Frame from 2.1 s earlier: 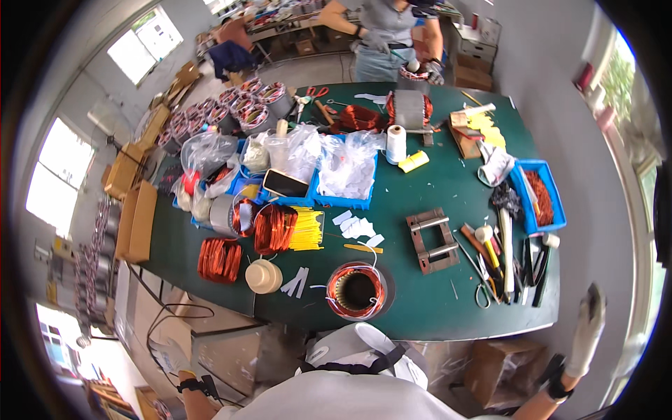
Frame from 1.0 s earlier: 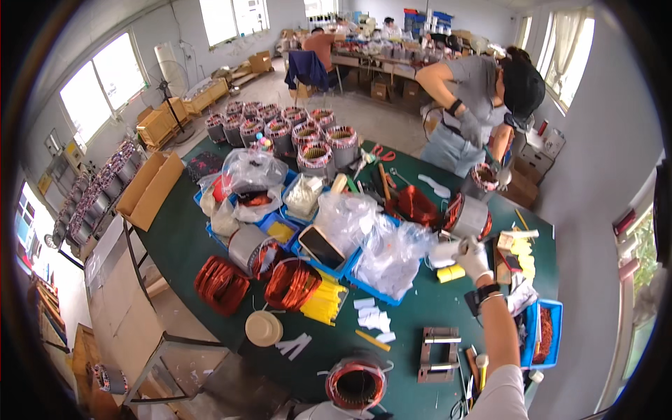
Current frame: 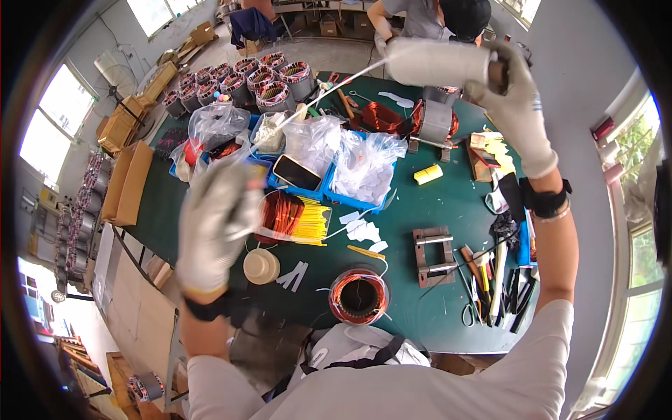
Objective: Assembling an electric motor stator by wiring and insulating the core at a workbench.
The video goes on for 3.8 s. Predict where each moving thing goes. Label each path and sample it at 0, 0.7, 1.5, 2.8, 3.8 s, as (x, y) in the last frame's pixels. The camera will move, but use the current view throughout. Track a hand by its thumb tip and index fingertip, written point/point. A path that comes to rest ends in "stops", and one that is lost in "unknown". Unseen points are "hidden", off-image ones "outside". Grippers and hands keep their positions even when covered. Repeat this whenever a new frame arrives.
white thread spool: (441, 64) (405, 167) (404, 160) stops
left hand: (234, 180)/(253, 191) (143, 334)/(154, 339) (137, 398)/(132, 394) (441, 205)/(438, 213) (410, 236)/(416, 239)
right hand: (466, 88)/(476, 48) (409, 155)/(411, 143) (528, 60)/(529, 56) (529, 331)/(493, 318) (465, 320)/(466, 308)

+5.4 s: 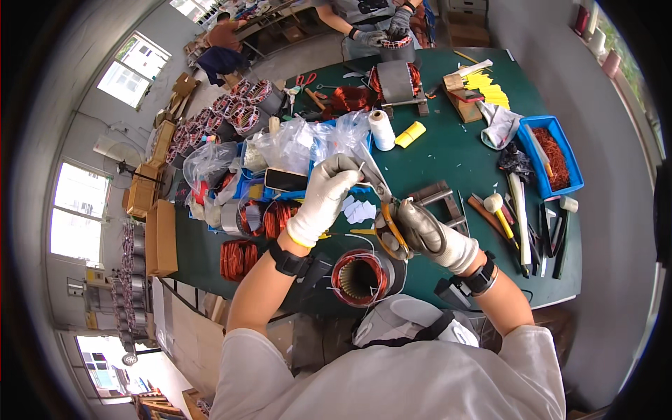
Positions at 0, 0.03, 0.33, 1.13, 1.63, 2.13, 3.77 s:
yellow-handled scissors: (386, 210) (385, 209) (390, 187) (501, 265) stops
length of white binding string: hidden hidden (375, 189) (362, 220) (345, 380) (388, 403) (376, 338)
left hand: (355, 172)/(355, 178) (356, 170)/(355, 176) (363, 152)/(362, 156) (330, 125)/(348, 127) (133, 329)/(140, 327) (165, 364)/(159, 362) (374, 340)/(378, 336)
right hand: (407, 200)/(379, 225) (406, 198)/(378, 223) (405, 171)/(387, 205) (482, 245)/(493, 221) (598, 261)/(597, 241) unknown

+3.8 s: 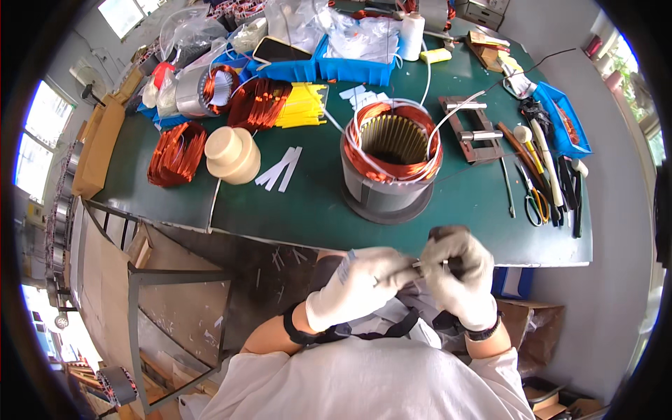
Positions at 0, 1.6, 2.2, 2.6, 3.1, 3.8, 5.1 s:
length of white binding string: (418, 264) (394, 277) (398, 291) (396, 294) (393, 293) (340, 277) (444, 270)
thin wire lacing needle: (404, 270) (393, 226) (395, 234) (393, 236) (391, 246) hidden (624, 232)
left hand: (412, 268)/(415, 262) (390, 244)/(401, 231) (394, 245)/(400, 247) (391, 249)/(397, 249) (388, 257)/(394, 252) (186, 213)/(192, 221) (245, 273)/(245, 277)
right hand: (433, 264)/(439, 248) (405, 232)/(398, 217) (406, 237)/(402, 239) (404, 241)/(401, 242) (401, 247)/(398, 244) (483, 303)/(485, 299) (631, 227)/(628, 216)

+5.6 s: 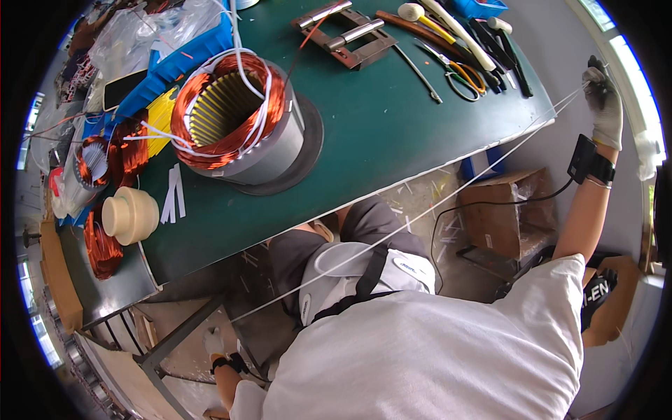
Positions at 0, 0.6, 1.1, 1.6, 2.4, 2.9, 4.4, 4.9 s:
length of white binding string: (410, 224) (429, 208) (304, 208) (337, 181) (319, 237) (314, 228) (305, 257) (409, 151)
left hand: (218, 328)/(213, 329) (227, 307)/(229, 310) (250, 209)/(303, 218) (299, 252)/(312, 252) (308, 243)/(324, 253) (305, 238)/(303, 230) (277, 309)/(285, 296) (302, 205)/(300, 203)
right hand: (601, 71)/(593, 58) (594, 76)/(586, 60) (341, 177)/(342, 168) (372, 132)/(370, 119) (331, 230)/(331, 229) (328, 236)/(321, 228) (327, 234)/(315, 225) (516, 113)/(515, 109)

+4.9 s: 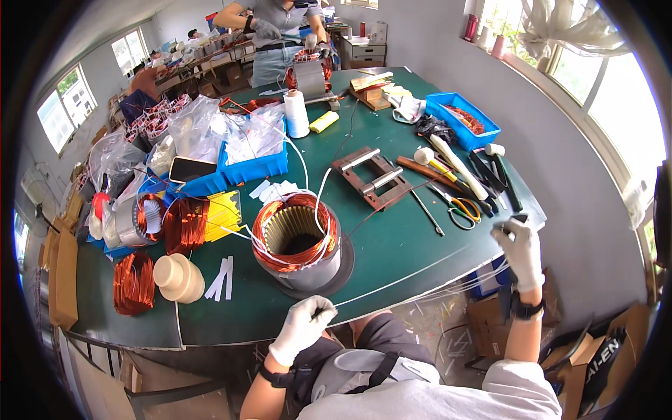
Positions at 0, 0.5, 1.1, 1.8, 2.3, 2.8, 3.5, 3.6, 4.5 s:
length of white binding string: (415, 275) (371, 310) (362, 317) (168, 401) (306, 351) (334, 287) (340, 299) stops
pink lighter: hidden hidden (444, 144) (376, 268) (371, 282) (319, 292) (351, 281) (352, 280) (431, 213)
left hand: (331, 312)/(329, 311) (347, 313)/(342, 310) (351, 307)/(346, 305) unknown
right hand: (497, 234)/(498, 230) (436, 158)/(446, 158) (443, 153)/(452, 147) (395, 256)/(392, 249) (388, 272)/(386, 274) (348, 287)/(351, 285) (352, 297)/(359, 292) (352, 296)/(359, 293) (427, 213)/(448, 196)

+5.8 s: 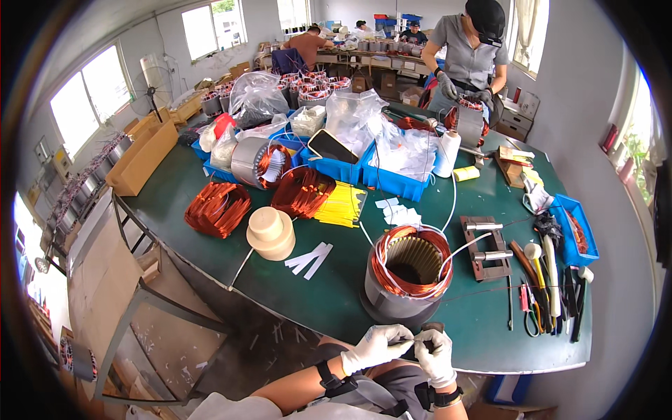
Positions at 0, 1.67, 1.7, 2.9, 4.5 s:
length of white binding string: (414, 339) (341, 343) (346, 341) hidden (450, 290)
thin wire lacing needle: (417, 339) hidden hidden hidden (428, 203)
left hand: (408, 345)/(411, 340) (213, 288)/(216, 291) (207, 288)/(210, 291) outside (429, 216)/(422, 202)
right hand: (418, 343)/(418, 340) outside/(539, 411) outside (499, 349)/(497, 338) (435, 204)/(442, 196)

